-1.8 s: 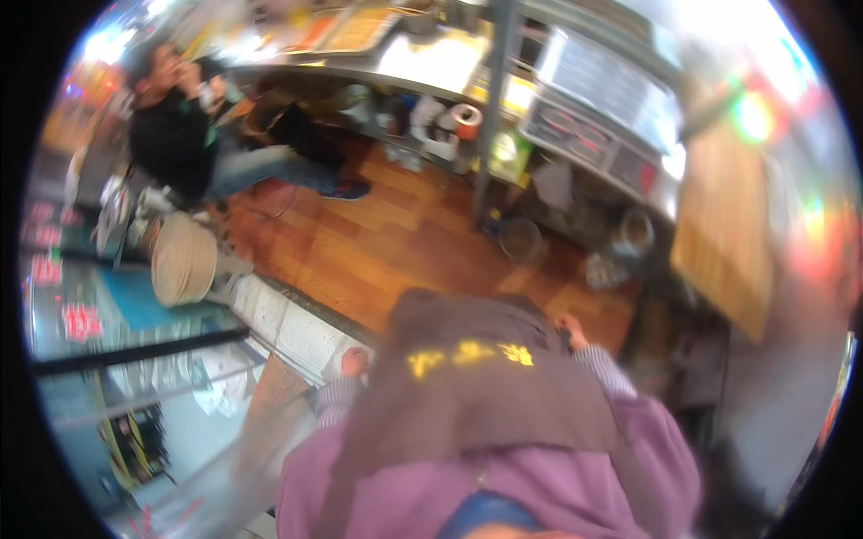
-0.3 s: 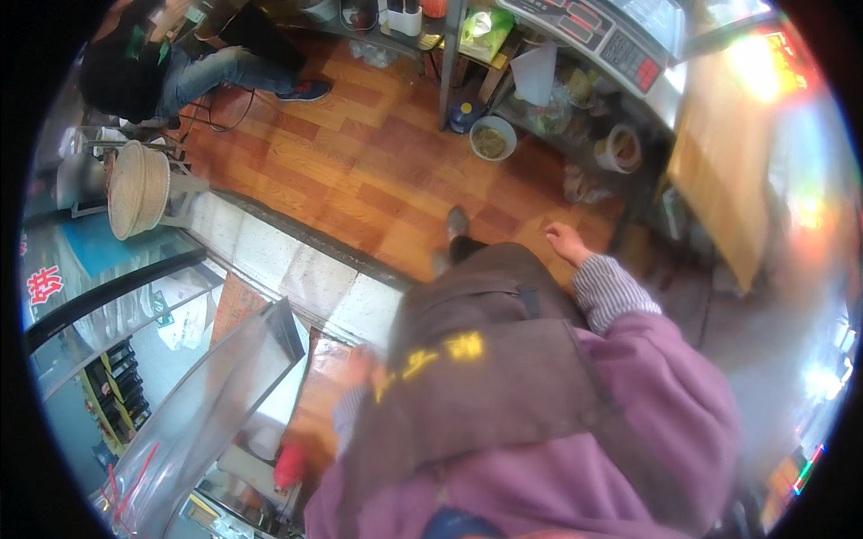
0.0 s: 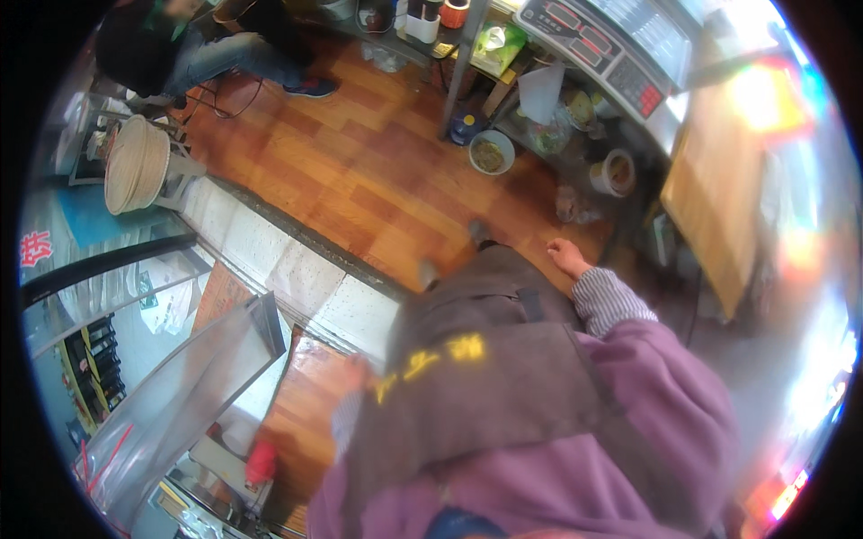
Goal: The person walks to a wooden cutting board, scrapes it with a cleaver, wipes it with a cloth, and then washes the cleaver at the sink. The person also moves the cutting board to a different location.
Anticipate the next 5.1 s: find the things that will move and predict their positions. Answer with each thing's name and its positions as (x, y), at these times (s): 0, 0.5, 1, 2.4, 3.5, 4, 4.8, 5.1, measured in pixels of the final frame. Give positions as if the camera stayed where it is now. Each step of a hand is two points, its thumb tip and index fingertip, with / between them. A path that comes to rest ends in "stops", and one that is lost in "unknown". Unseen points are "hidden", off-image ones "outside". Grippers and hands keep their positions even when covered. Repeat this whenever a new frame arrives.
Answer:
crumpled white cloth: hidden hidden hidden hidden hidden hidden (618, 141) (558, 187)
left hand: (361, 360)/(358, 354) (410, 351)/(407, 347) (417, 353)/(411, 349) (385, 330)/(387, 327) (472, 317)/(493, 308) (493, 320)/(513, 319) (487, 299)/(506, 294) (478, 296)/(495, 284)
right hand: (547, 251)/(547, 247) (536, 195)/(534, 192) (538, 195)/(536, 194) (559, 201)/(557, 199) (618, 155)/(621, 157) (625, 142)/(624, 137) (622, 137)/(623, 130) (555, 176)/(546, 167)

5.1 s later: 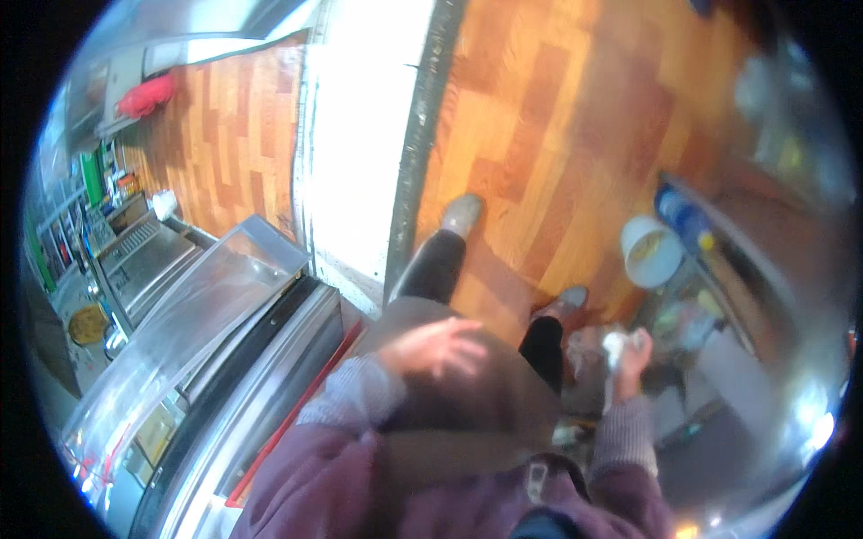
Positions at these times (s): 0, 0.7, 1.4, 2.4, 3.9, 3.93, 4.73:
crumpled white cloth: (616, 348) (631, 283) (310, 296) hidden (108, 196) (104, 197) (121, 151)
left hand: (454, 319)/(478, 327) (402, 258)/(422, 243) (299, 295)/(328, 260) (132, 239)/(157, 192) (104, 201)/(106, 188) (101, 202)/(103, 189) (127, 162)/(122, 147)
right hand: (628, 342)/(639, 329) (658, 263)/(655, 245) (376, 354)/(338, 310) (147, 299)/(106, 287) (127, 107)/(132, 91) (139, 97)/(145, 81) unknown

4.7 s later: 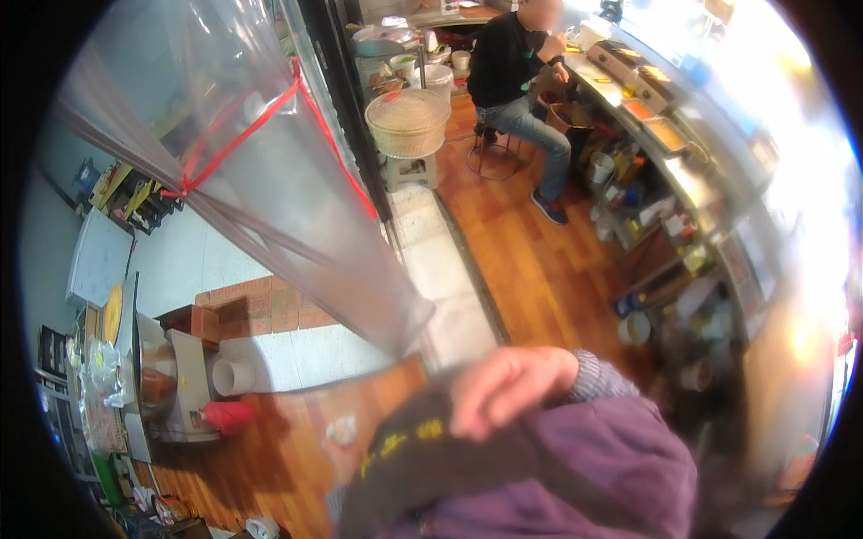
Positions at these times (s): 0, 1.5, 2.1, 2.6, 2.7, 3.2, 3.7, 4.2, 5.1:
left hand: (355, 438)/(341, 426) (332, 424)/(341, 414) (354, 427)/(346, 418) (347, 430)/(352, 422) (347, 429)/(354, 420) (345, 432)/(356, 420) stops
right hand: (492, 415)/(460, 417) (481, 311)/(476, 316) (516, 277)/(508, 274) (487, 305)/(482, 305) (486, 306)/(481, 307) (480, 309)/(477, 311) stops

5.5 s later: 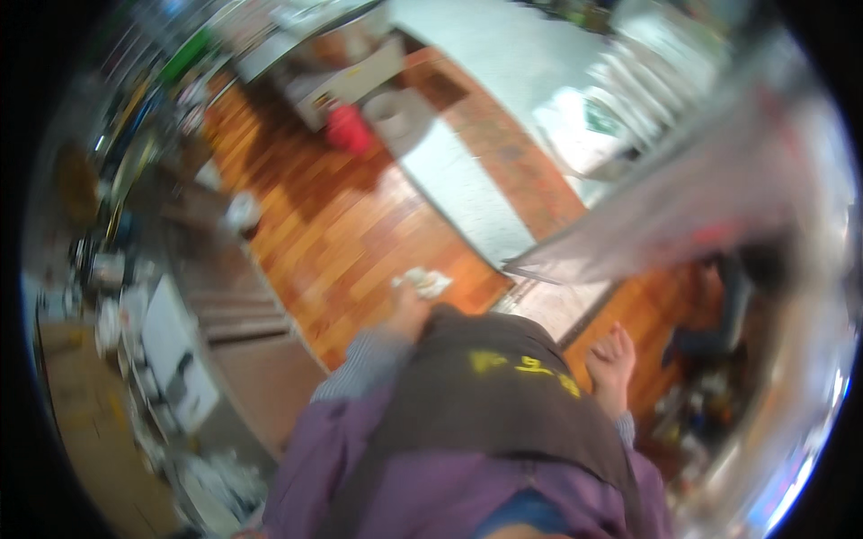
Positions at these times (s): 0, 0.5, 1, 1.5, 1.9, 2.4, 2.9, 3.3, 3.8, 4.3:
crumpled white cloth: (423, 282) (361, 299) (299, 271) (240, 255) (221, 209) (185, 162) (178, 97) (185, 82) (189, 60) (191, 51)
left hand: (408, 275)/(414, 270) (351, 294)/(352, 292) (289, 267)/(291, 258) (232, 258)/(234, 248) (214, 214)/(217, 207) (179, 166)/(182, 165) (176, 99)/(180, 96) (187, 86)/(191, 84) (187, 60)/(191, 57) (191, 54)/(194, 52)
right hand: (622, 329)/(619, 326) (566, 270)/(561, 267) (464, 156)/(463, 156) (304, 129)/(302, 131) (267, 101)/(265, 102) (205, 94)/(204, 97) (183, 98)/(184, 96) (188, 80)/(188, 78) (191, 63)/(191, 63) (194, 51)/(195, 50)

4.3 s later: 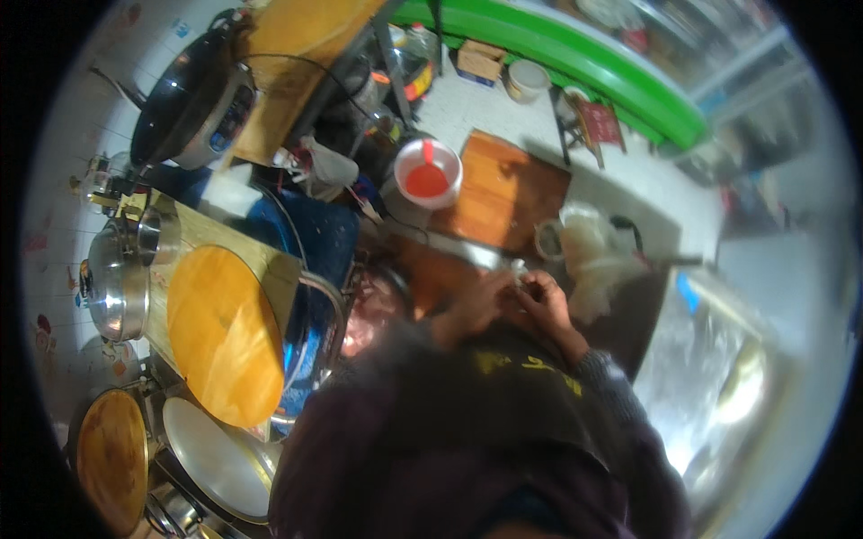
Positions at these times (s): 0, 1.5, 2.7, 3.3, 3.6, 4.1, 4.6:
crumpled white cloth: (518, 274) outside outside outside outside outside outside
left hand: (505, 286)/(514, 283) (421, 23)/(421, 24) outside (372, 11)/(365, 14) (357, 55)/(348, 60) (336, 66)/(327, 82) (326, 68)/(329, 78)
right hand: (517, 293)/(523, 282) outside outside outside outside outside outside

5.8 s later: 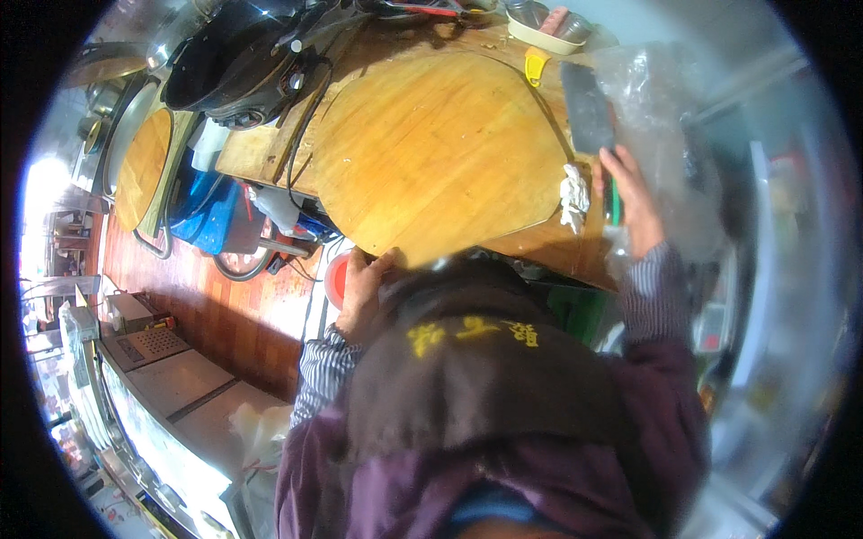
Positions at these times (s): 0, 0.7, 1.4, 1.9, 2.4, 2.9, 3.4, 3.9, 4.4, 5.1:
cleaver with green and black handle: (591, 119) (566, 200) (474, 206) (554, 151) (437, 178) (522, 121) (405, 155) (524, 100) (523, 94) (534, 109)
left hand: (392, 249)/(387, 242) (392, 248)/(391, 240) (396, 249)/(392, 244) (379, 242)/(367, 232) (380, 242)/(368, 228) (387, 244)/(366, 221) stops
right hand: (597, 156)/(599, 158) (565, 232)/(570, 233) (496, 237)/(499, 231) (552, 175)/(559, 178) (458, 202)/(466, 198) (522, 141)/(531, 147) (428, 175)/(435, 173) (523, 120)/(531, 128) (527, 117)/(533, 121) (538, 133)/(546, 140)

